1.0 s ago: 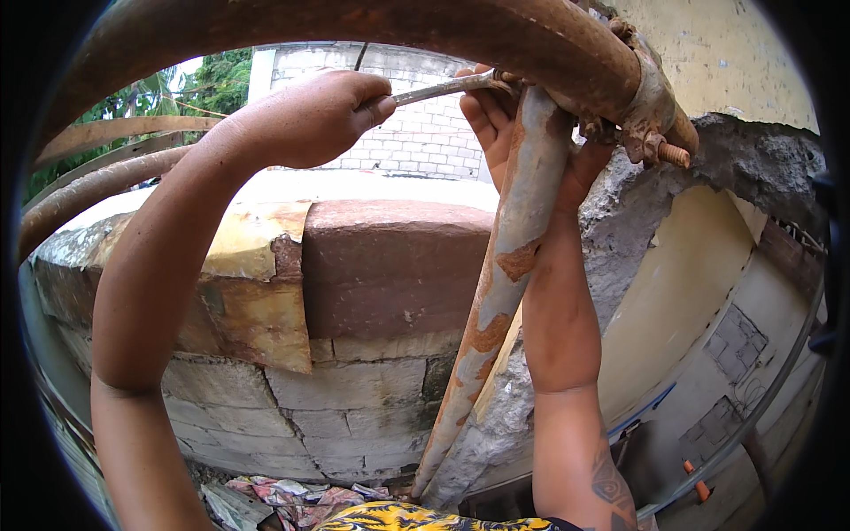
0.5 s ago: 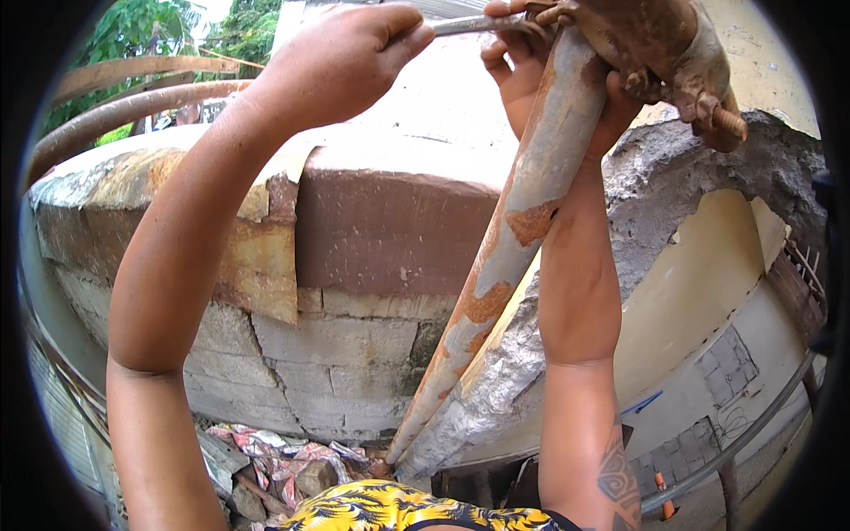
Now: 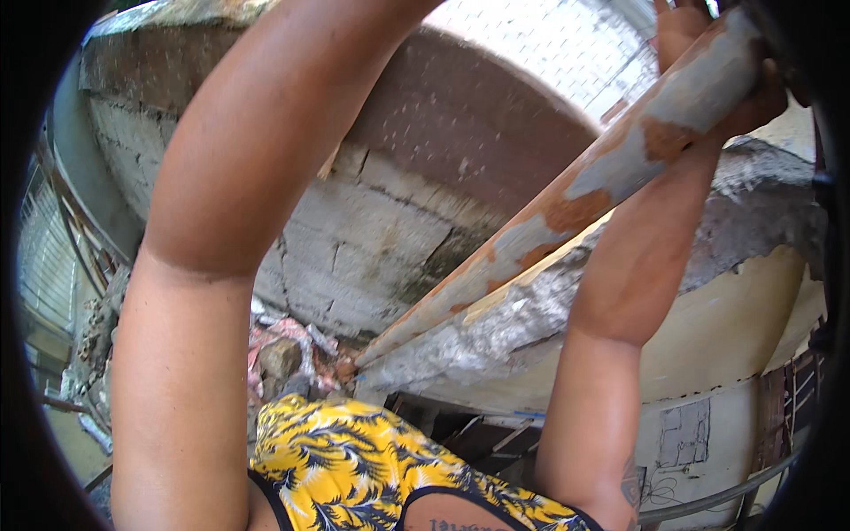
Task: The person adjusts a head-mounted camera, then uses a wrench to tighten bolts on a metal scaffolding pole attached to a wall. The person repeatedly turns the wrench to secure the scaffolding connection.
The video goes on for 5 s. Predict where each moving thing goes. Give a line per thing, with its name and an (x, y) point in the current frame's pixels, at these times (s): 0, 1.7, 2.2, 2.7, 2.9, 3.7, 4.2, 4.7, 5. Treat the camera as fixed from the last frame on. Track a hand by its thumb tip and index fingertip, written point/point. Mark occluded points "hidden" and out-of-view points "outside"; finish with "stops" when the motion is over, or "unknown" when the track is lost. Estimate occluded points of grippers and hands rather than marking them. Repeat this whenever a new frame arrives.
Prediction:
silver metal wrench: hidden hidden outside outside (645, 7) outside hidden outside outside

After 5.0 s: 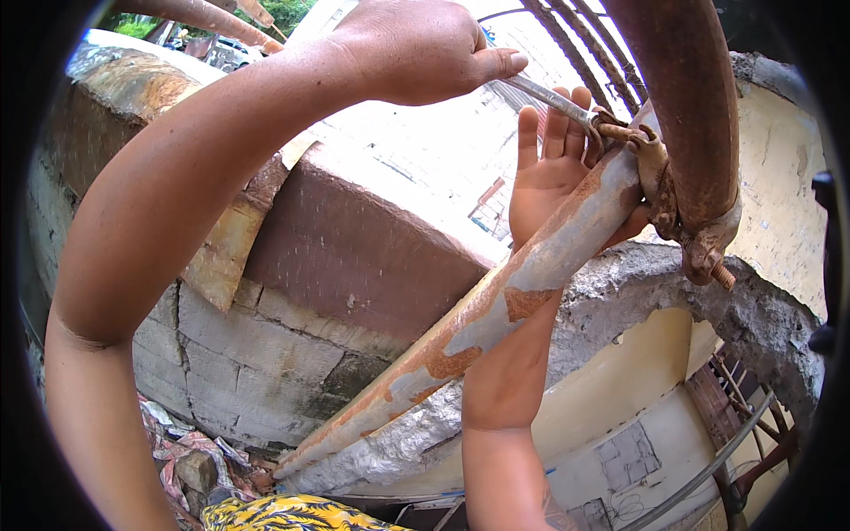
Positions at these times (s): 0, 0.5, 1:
silver metal wrench: (531, 88) (517, 96) (518, 130)
left hand: (513, 78)/(462, 78) (487, 85)/(430, 91) (514, 155)/(435, 161)
right hand: (663, 225)/(621, 122) (656, 224)/(611, 111) (652, 216)/(560, 98)

